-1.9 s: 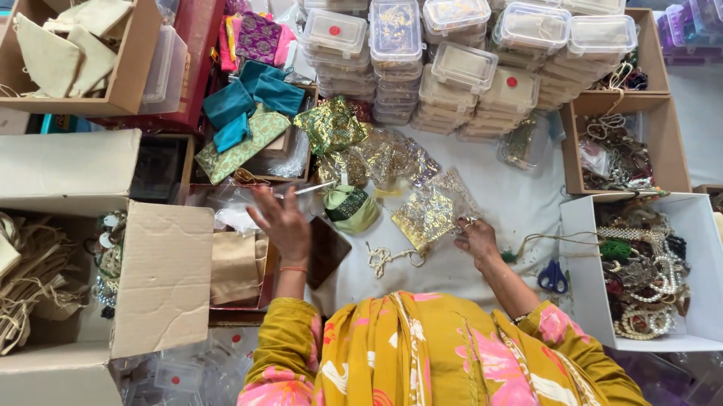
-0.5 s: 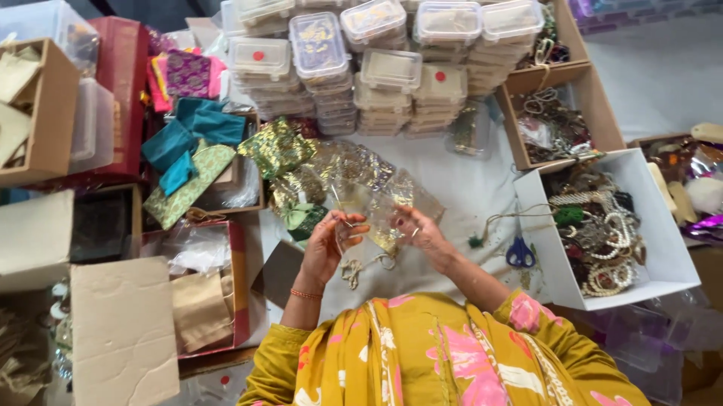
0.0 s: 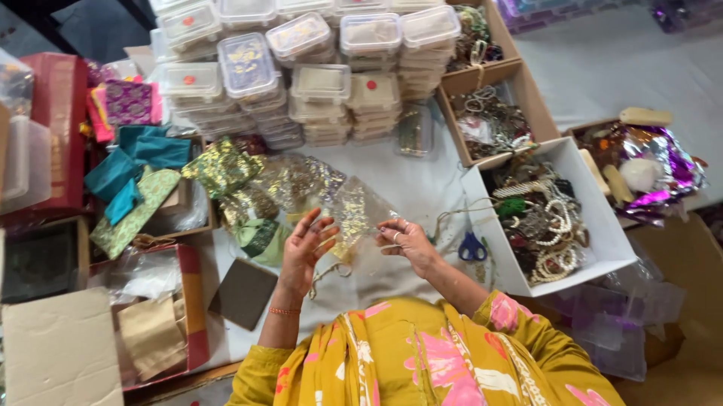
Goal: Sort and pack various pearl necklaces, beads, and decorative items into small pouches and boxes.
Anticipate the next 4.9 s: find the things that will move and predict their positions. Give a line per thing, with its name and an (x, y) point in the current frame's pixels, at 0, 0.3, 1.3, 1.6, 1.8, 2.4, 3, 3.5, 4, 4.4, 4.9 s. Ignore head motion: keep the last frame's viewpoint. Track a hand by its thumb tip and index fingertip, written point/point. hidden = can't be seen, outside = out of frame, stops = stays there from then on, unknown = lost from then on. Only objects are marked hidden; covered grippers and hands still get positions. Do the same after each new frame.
clear plastic bag: (352, 235) (365, 238) (399, 226) (392, 231) (376, 219) (358, 227) (361, 228) (357, 228) (356, 230) (344, 231) (339, 233)
green bead necklace with tasseled cord: (511, 208) (511, 208) (511, 208) (511, 208) (511, 208) (543, 182) (573, 200) stops
silver multi-strand necklace: hidden hidden hidden hidden hidden hidden (528, 213) (576, 186) outside (551, 153) (407, 194)
left hand: (304, 227)/(319, 212) (354, 232)/(359, 224) (401, 233)/(382, 228) (388, 233)/(385, 226) (367, 231)/(371, 220) (345, 228)/(349, 216) (345, 231)/(356, 224) (340, 229)/(349, 219) (342, 231)/(350, 221) (333, 237)/(336, 221) (327, 236)/(329, 223)
right hand: (385, 231)/(381, 227) (393, 237)/(401, 200) (402, 241)/(412, 237) (397, 248)/(404, 246) (451, 204)/(443, 196) (584, 156)/(574, 152) (536, 222)/(531, 208) (609, 178)/(612, 172) outside (617, 101)/(620, 93) (430, 177)/(430, 171)

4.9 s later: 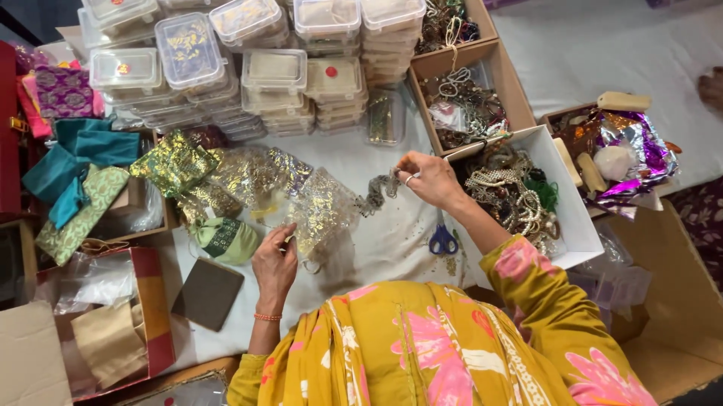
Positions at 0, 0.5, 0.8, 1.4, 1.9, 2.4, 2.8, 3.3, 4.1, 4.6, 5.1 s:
clear plastic bag: (305, 235) (310, 235) (312, 230) (339, 223) (339, 220) (355, 226) (360, 215) (362, 217) (392, 202) (393, 240) (356, 238)
silver multi-strand necklace: (376, 193) (370, 198) (375, 203) (344, 217) (338, 220) (355, 240) (360, 236) (365, 238) (396, 221) (395, 250) (367, 260)
left hand: (293, 237)/(294, 224) (304, 236)/(306, 225) (311, 237)/(308, 218) (348, 227)/(338, 199) (334, 233)/(332, 201) (318, 211)/(327, 185) (354, 232)/(355, 223) (313, 211)/(341, 205) (333, 209)/(360, 216) (381, 241)/(386, 232) (337, 247)/(352, 245)
right hand: (400, 175)/(400, 168) (369, 202)/(368, 171) (385, 213)/(374, 202) (358, 214)/(349, 201) (375, 220)/(352, 211) (368, 228)/(362, 226) (382, 207)/(366, 208) (389, 195)/(376, 205) (419, 191)/(402, 196) (423, 215)/(404, 217) (384, 231)/(369, 232)

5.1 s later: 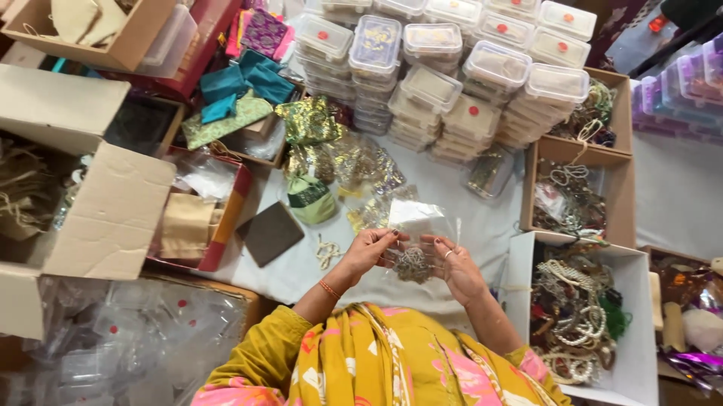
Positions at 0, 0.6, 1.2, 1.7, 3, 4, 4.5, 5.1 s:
clear plastic bag: (413, 239) (369, 228) (358, 215) (358, 228) (370, 211) (371, 214) stops
silver multi-strand necklace: (412, 263) (366, 249) (354, 235) (355, 237) (366, 218) (366, 222) stops
dark brown rectangular pad: (270, 233) (270, 233) (270, 233) (270, 233) (269, 219) (266, 212) (247, 196) (262, 209)
left hand: (395, 236)/(407, 243) (356, 230)/(369, 222) (346, 218)/(359, 210) (339, 215)/(344, 218) (285, 210)/(287, 197) (292, 219)/(271, 196) (249, 198)/(248, 189) (300, 213)/(275, 195)
right hand: (440, 247)/(425, 242) (388, 229)/(381, 222) (375, 222)/(370, 210) (379, 220)/(379, 224) (386, 230)/(380, 221) (388, 228)/(383, 223) stops

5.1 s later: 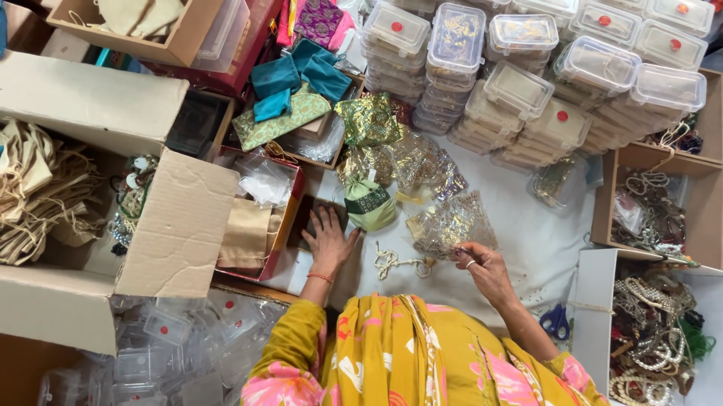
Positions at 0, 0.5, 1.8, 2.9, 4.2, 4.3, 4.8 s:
clear plastic bag: (441, 238) (429, 239) (436, 252) (437, 259) (441, 250) (441, 252) (433, 258)
silver multi-strand necklace: (435, 246) (429, 244) (437, 255) (436, 265) (441, 256) (441, 258) (434, 262)
left hand: (356, 228)/(329, 207) (418, 262)/(422, 216) (425, 250)/(434, 244) (426, 250)/(433, 246) (343, 215)/(328, 195) (345, 214)/(329, 195) (427, 255)/(433, 245)

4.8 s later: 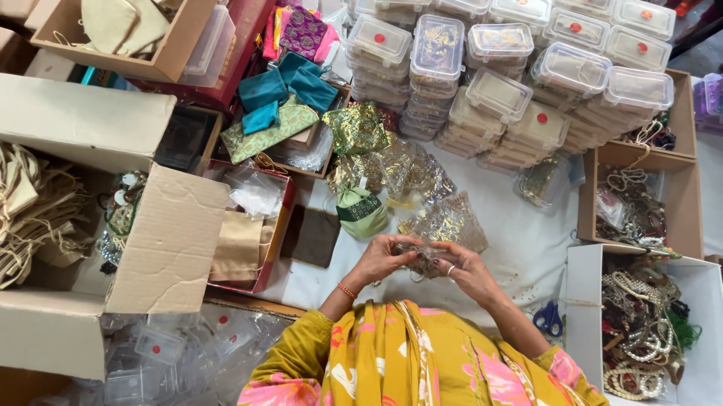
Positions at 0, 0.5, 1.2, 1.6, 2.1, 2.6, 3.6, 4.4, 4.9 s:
clear plastic bag: (423, 259) (434, 256) (490, 245) (496, 242) (486, 240) (464, 249) (459, 250) (452, 270) (455, 255)
gold-patterned sheer drawstring pouch: (447, 223) (447, 223) (453, 228) (449, 243) (447, 238) (447, 221) (451, 227) (446, 236) (446, 230)
silver multi-strand necklace: (424, 264) (434, 260) (488, 248) (495, 246) (483, 245) (463, 251) (459, 250) (451, 272) (455, 256)
left hand: (417, 257)/(422, 247) (391, 234)/(395, 228) (417, 245)/(424, 238) (428, 224)/(425, 222) (422, 228)/(430, 224) (421, 239)/(429, 210) (424, 251)/(434, 213) (428, 257)/(443, 218) (424, 249)/(430, 209)
right hand: (437, 262)/(428, 247) (448, 265)/(437, 252) (506, 251)/(501, 238) (514, 253)/(509, 241) (504, 250)/(498, 237) (477, 262)/(476, 240) (479, 251)/(477, 230) (461, 266)/(446, 252) (476, 261)/(462, 239)

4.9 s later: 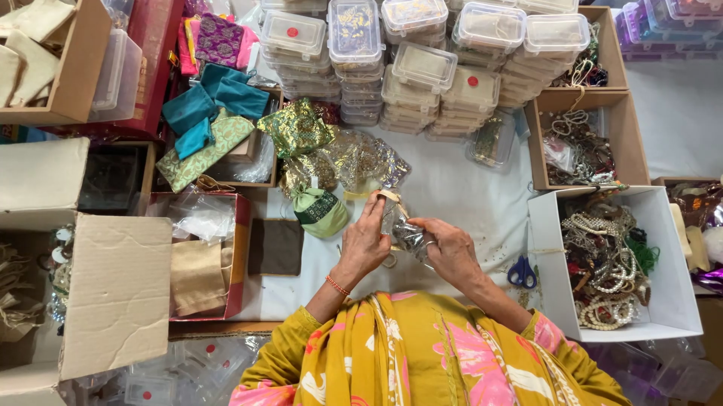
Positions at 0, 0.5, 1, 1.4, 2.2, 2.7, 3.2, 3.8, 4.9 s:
clear plastic bag: (410, 236) (410, 250) (410, 255) hidden hidden hidden hidden hidden hidden
gold-patterned sheer drawstring pouch: (392, 214) (395, 221) (402, 225) (406, 226) (408, 233) (406, 229) (431, 217) (406, 217) (391, 218)
silver multi-strand necklace: (410, 237) (410, 251) (410, 256) hidden hidden hidden hidden hidden hidden
left hand: (380, 236)/(378, 195) (387, 243)/(393, 205) (391, 249)/(400, 208) (398, 249)/(400, 206) (372, 230)/(385, 200) (370, 200)/(369, 187) (397, 218)/(400, 206) (375, 215)/(377, 204) (331, 199)/(342, 195)
right hand: (431, 237)/(413, 219) (422, 239)/(406, 231) (418, 249)/(398, 240) (413, 233)/(409, 210) (419, 237)/(414, 233) (430, 238)/(417, 230) (449, 218)/(450, 207) (426, 227)/(422, 217) (469, 208)/(465, 199)

